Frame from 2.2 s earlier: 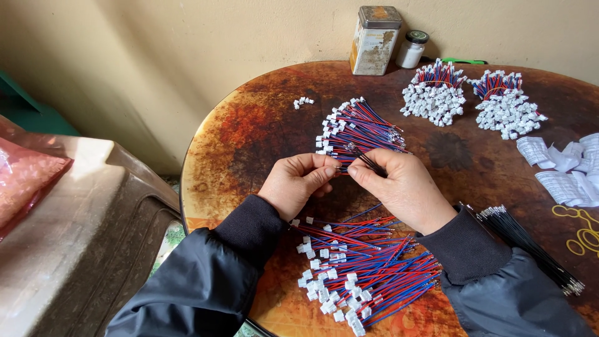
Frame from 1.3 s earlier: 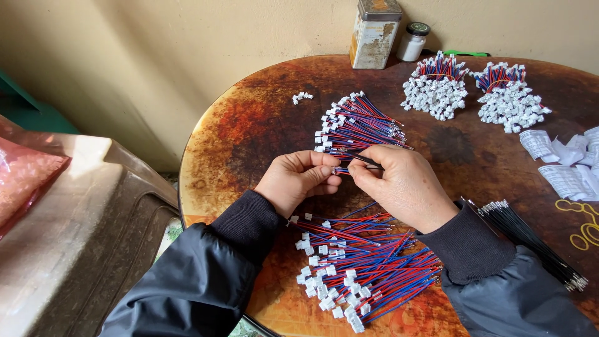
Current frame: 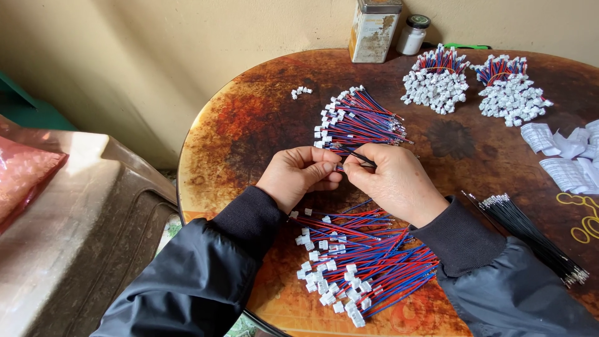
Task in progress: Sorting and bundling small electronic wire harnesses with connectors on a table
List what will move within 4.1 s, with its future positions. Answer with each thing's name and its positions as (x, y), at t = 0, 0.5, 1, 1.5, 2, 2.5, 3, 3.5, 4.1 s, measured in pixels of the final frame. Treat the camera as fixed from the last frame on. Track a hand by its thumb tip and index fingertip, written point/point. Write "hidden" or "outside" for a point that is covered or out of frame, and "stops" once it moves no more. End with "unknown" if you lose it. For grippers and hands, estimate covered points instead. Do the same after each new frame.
small bunch of black wires: (367, 161) (395, 136) (381, 155) (379, 159) (371, 164) (372, 158) (369, 159) (369, 160) (364, 163)
red and blue wire harness with white connector: (344, 168) (358, 165) (348, 170) hidden hidden hidden hidden hidden hidden
red and blue wire harness with white connector: hidden hidden (347, 209) (357, 178) (347, 169) stops
left hand: (333, 164)/(338, 161) (326, 157)/(330, 154) (316, 211)/(316, 205) (330, 172)/(331, 170) (333, 164)/(334, 163) (330, 161)/(336, 160) stops
right hand: (350, 166)/(350, 171) (376, 126)/(384, 142) (359, 153)/(358, 158) (364, 157)/(359, 161) (356, 164)/(353, 166) (354, 164)/(352, 165) (351, 166)/(352, 167) (352, 167)/(351, 170) (346, 168)/(349, 174)

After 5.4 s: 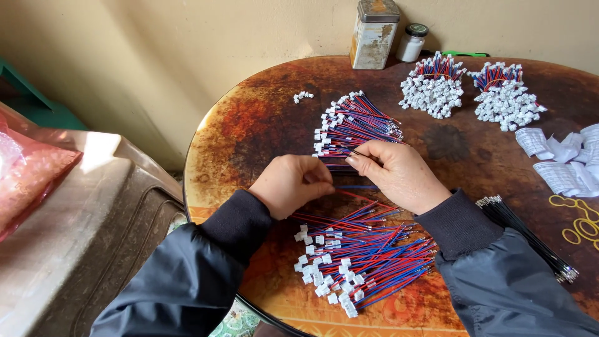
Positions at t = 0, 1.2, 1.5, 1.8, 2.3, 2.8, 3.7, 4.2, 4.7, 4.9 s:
small bunch of black wires: (373, 159) (365, 162) (365, 163) (363, 163) (359, 164) (356, 165) (369, 156) (359, 168) stops
red and blue wire harness with white connector: (358, 192) (351, 177) (347, 174) (345, 172) (342, 170) (339, 167) (340, 172) hidden hidden hidden
red and blue wire harness with white connector: hidden hidden hidden hidden hidden hidden (327, 220) (346, 201) (337, 171) (338, 170)
left hand: (333, 189)/(333, 180) (327, 159)/(332, 158) (327, 160)/(333, 158) (330, 160)/(334, 159) (329, 158)/(332, 158) (331, 160)/(334, 162) (298, 207)/(300, 192) (310, 183)/(311, 175) (323, 165)/(327, 161) (323, 165)/(327, 161)
right hand: (353, 157)/(351, 163) (346, 163)/(345, 164) (346, 160)/(345, 164) (347, 162)/(347, 166) (345, 164)/(344, 166) (341, 165)/(341, 166) (353, 147)/(353, 152) (338, 169)/(336, 170) (346, 165)/(340, 168) (343, 165)/(341, 166)

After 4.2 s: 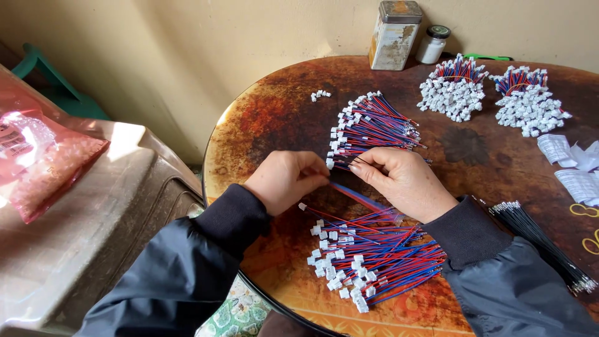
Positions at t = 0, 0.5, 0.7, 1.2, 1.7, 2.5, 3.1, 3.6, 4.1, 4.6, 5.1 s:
red and blue wire harness with white connector: (361, 198) (354, 169) (354, 168) (355, 169) (361, 167) (353, 168) hidden hidden hidden hidden hidden
red and blue wire harness with white connector: (337, 219) (337, 219) (337, 219) (337, 219) (337, 219) (357, 194) (357, 176) (356, 174) (355, 173) stops
left hand: (326, 179)/(328, 172) (339, 163)/(343, 159) (339, 163)/(343, 159) (345, 163)/(347, 160) (338, 162)/(342, 157) (321, 173)/(324, 170) (338, 166)/(341, 164) (337, 164)/(342, 162) (339, 163)/(343, 162) stops
right hand: (354, 166)/(352, 168) (363, 163)/(356, 166) (360, 163)/(358, 164) (357, 162)/(358, 165) (363, 156)/(359, 158) (361, 157)/(360, 167) (359, 165)/(359, 166) (359, 165)/(360, 168) (362, 165)/(364, 171) stops

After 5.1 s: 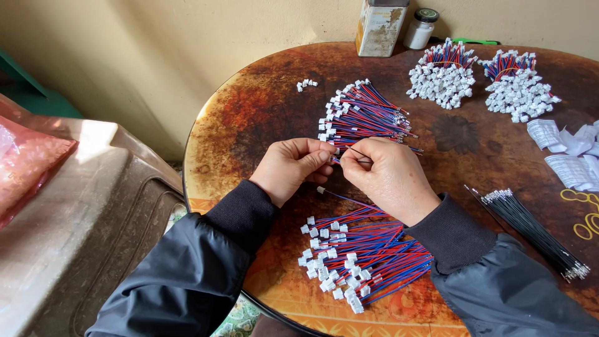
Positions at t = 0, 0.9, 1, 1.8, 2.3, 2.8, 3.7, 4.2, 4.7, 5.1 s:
red and blue wire harness with white connector: (356, 201) (356, 201) (356, 201) (364, 204) (365, 184) (356, 163) (348, 164) stops
left hand: (329, 153)/(332, 152) (331, 153)/(336, 153) (332, 153)/(336, 152) (329, 188)/(328, 173) (324, 174)/(324, 168) (329, 162)/(331, 153) (333, 163)/(334, 154) stops
right hand: (347, 159)/(351, 167) (344, 159)/(346, 166) (345, 159)/(346, 165) (365, 135)/(363, 136) (365, 147)/(370, 151) (362, 149)/(358, 142) (354, 160)/(355, 166) stops

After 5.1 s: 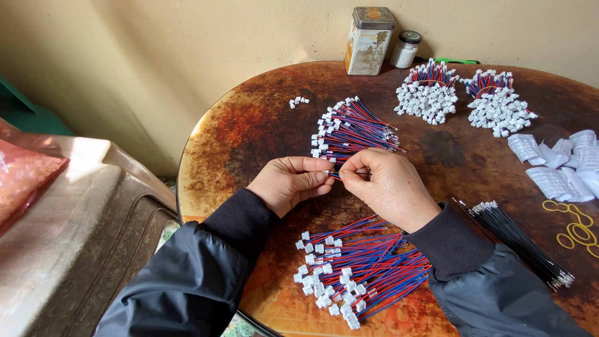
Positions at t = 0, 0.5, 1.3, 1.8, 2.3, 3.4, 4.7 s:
small bunch of black wires: hidden hidden hidden hidden (501, 222) (424, 204) (370, 165)
red and blue wire harness with white connector: (343, 178) (342, 178) (349, 173) (354, 184) (354, 184) hidden hidden
loose pile of red and blue wire harnesses: (356, 269) (356, 269) (356, 269) (356, 269) (367, 259) (357, 258) (357, 258)
left hand: (328, 177)/(330, 167) (330, 177)/(330, 167) (318, 166)/(319, 156) (379, 287)/(356, 211) (360, 284)/(359, 238) (414, 195)/(424, 156) (332, 182)/(336, 178)
right hand: (346, 173)/(347, 177) (340, 177)/(343, 183) (395, 147)/(385, 140) (492, 237)/(520, 209) (506, 228)/(514, 232) (440, 218)/(415, 197) (353, 168)/(350, 172)

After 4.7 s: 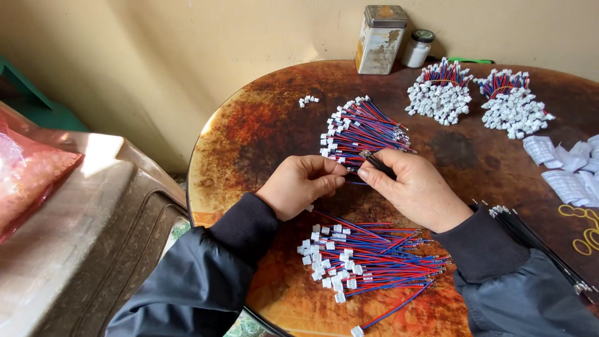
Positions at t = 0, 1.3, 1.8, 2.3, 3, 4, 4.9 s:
small bunch of black wires: (381, 166) (376, 168) (376, 168) (371, 171) (410, 138) (385, 165) (371, 168)
red and blue wire harness with white connector: (344, 222) (344, 222) (344, 222) (344, 222) (344, 222) (360, 178) (353, 178)
left hand: (342, 182)/(346, 179) (337, 172)/(344, 170) (340, 172)/(346, 170) (341, 173)/(346, 173) (325, 169)/(328, 148) (342, 175)/(345, 171) (343, 175)/(345, 170)
right hand: (364, 169)/(360, 172) (360, 173)/(360, 176) (359, 175)/(362, 178) (356, 179)/(357, 183) (401, 135)/(396, 153) (368, 174)/(369, 176) (357, 175)/(361, 177)

